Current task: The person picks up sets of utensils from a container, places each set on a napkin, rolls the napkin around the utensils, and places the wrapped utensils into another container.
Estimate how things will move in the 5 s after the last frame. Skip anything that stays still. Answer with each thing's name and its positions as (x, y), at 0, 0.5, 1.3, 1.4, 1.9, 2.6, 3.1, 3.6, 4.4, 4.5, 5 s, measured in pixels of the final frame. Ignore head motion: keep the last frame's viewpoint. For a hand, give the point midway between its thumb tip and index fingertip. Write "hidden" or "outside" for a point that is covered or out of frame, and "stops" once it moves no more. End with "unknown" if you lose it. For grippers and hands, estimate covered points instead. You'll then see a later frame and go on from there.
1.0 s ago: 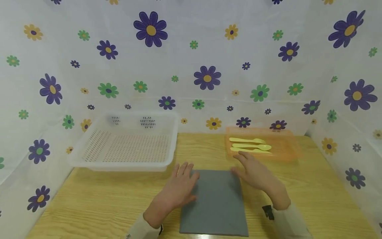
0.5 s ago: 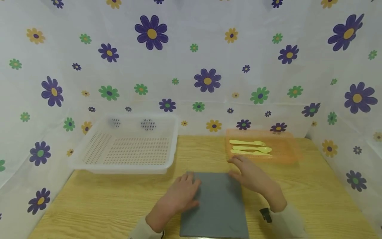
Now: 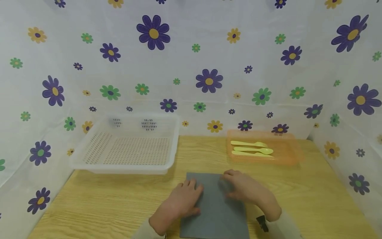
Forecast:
right hand: (215, 183) (214, 192) (215, 194) (215, 194) (215, 195) (212, 190) (212, 193) stops

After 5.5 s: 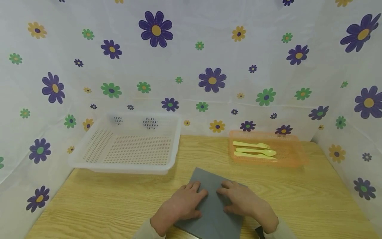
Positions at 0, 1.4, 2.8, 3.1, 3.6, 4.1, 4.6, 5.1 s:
left hand: (198, 199) (199, 206) (197, 204) (198, 203) (198, 203) (198, 204) (201, 207) (200, 207)

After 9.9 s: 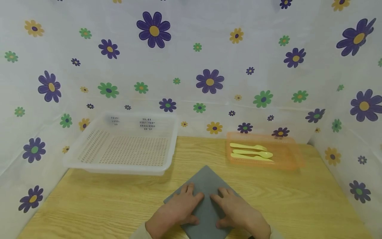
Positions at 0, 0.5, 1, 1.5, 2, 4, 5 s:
left hand: (195, 203) (195, 204) (194, 204) (194, 204) (199, 194) (221, 154) (223, 157)
right hand: (206, 204) (206, 206) (206, 207) (206, 201) (214, 180) unknown

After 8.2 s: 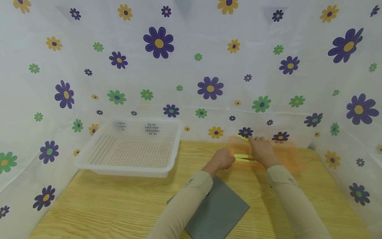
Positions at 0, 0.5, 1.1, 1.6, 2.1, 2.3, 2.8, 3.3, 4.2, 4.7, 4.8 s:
yellow plastic fork: (248, 141) (249, 142) (249, 141) (255, 137) (256, 134) (257, 136) (256, 143) (255, 142) (242, 147) (234, 152) (233, 155)
left hand: (222, 159) (222, 159) (221, 159) (220, 159) (219, 158) (219, 157) (218, 158) (215, 153) (208, 160) (203, 164) (202, 166)
right hand: (241, 143) (241, 144) (240, 144) (238, 140) (242, 137) (243, 136) (245, 135) (243, 134) (232, 139) (228, 145) (225, 148)

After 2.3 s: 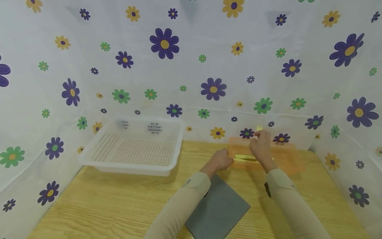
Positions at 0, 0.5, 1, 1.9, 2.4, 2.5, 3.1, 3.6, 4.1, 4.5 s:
yellow plastic fork: (258, 137) (258, 144) (256, 143) (244, 148) (236, 152) (235, 155) (225, 161) (221, 166) (217, 173) (216, 177)
left hand: (221, 157) (220, 158) (217, 153) (210, 159) (205, 164) (204, 166) (195, 178) (194, 184) (194, 191) (193, 191)
right hand: (245, 136) (247, 136) (245, 135) (233, 140) (230, 146) (227, 148) (216, 157) (211, 163) (207, 171) (206, 174)

